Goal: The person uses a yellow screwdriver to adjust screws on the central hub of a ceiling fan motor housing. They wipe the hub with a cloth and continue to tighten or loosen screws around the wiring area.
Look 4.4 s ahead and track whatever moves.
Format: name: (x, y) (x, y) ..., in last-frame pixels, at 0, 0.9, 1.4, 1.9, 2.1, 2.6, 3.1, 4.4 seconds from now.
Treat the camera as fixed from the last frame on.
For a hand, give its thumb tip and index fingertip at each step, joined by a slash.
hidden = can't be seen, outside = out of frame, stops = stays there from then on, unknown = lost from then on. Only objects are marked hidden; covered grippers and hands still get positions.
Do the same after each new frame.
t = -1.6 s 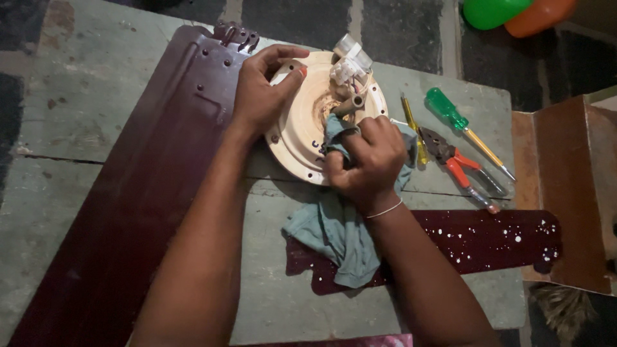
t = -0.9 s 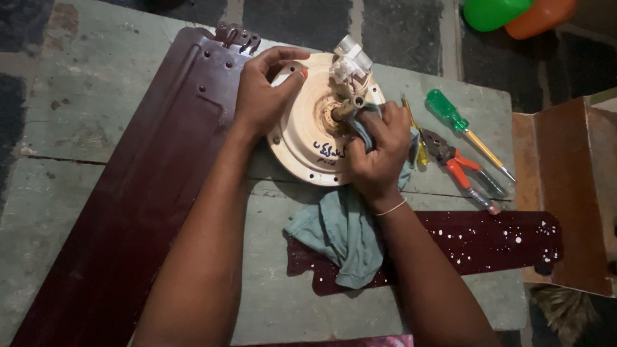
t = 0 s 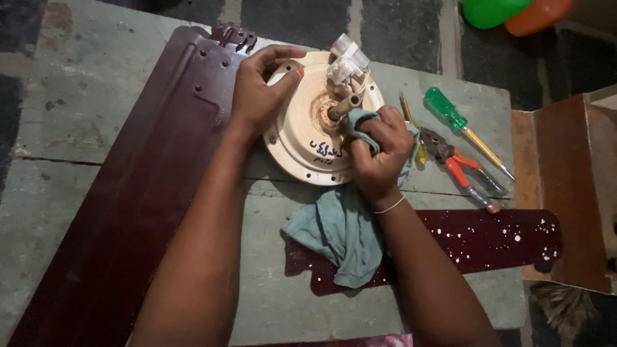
yellow-handled screwdriver: (415, 134) (415, 134) (415, 134) (409, 120) (423, 123) (455, 150) (412, 181) (378, 110)
right hand: (363, 140)/(365, 135) (426, 118)/(428, 116) (394, 124)/(404, 109) (391, 123)/(393, 111) (400, 118)/(401, 102) (419, 110)/(420, 90) (399, 134)/(389, 131) (357, 138)/(365, 136)

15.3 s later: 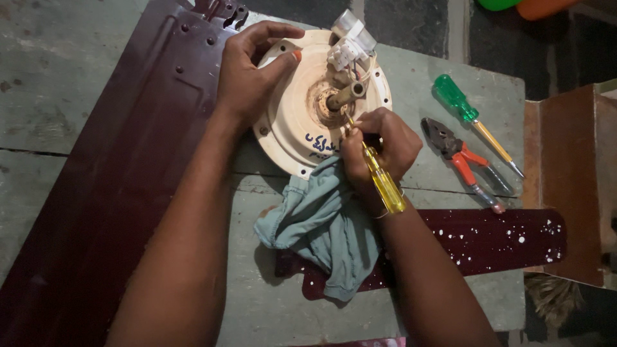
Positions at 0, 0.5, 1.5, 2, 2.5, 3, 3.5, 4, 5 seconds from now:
right hand: (356, 128)/(365, 130) (359, 123)/(365, 125) (359, 123)/(365, 126) (355, 129)/(365, 130) (353, 129)/(364, 129) (350, 131)/(363, 130) (353, 129)/(363, 129) (353, 128)/(365, 130) (345, 140)/(356, 138)

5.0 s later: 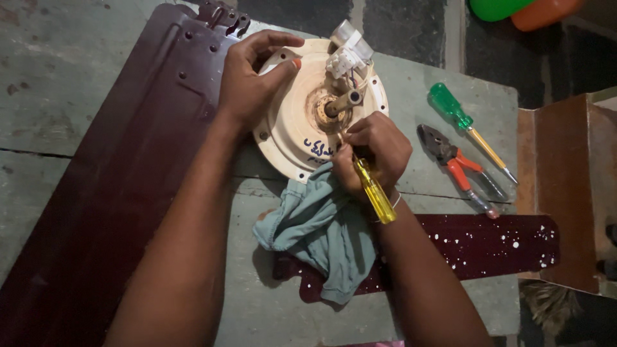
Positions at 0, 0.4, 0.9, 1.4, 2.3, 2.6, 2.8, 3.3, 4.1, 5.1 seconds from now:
yellow-handled screwdriver: (369, 183) (368, 183) (372, 174) (403, 167) (415, 150) (418, 155) (409, 158) (380, 174) (386, 162) (382, 163)
left hand: (296, 65)/(300, 45) (296, 64)/(299, 44) (297, 65)/(300, 44) (278, 40)/(275, 14) (177, 14)/(218, 34) (205, 10)/(232, 32) (236, 19)/(251, 28) (262, 44)/(272, 34) (271, 55)/(279, 30) (272, 56)/(280, 34)
right hand: (344, 144)/(355, 143) (342, 145)/(354, 144) (350, 132)/(359, 134) (390, 130)/(391, 124) (399, 105)/(397, 106) (399, 116)/(396, 115) (399, 117)/(406, 113) (354, 140)/(362, 136) (358, 135)/(361, 133) (357, 135)/(359, 135)

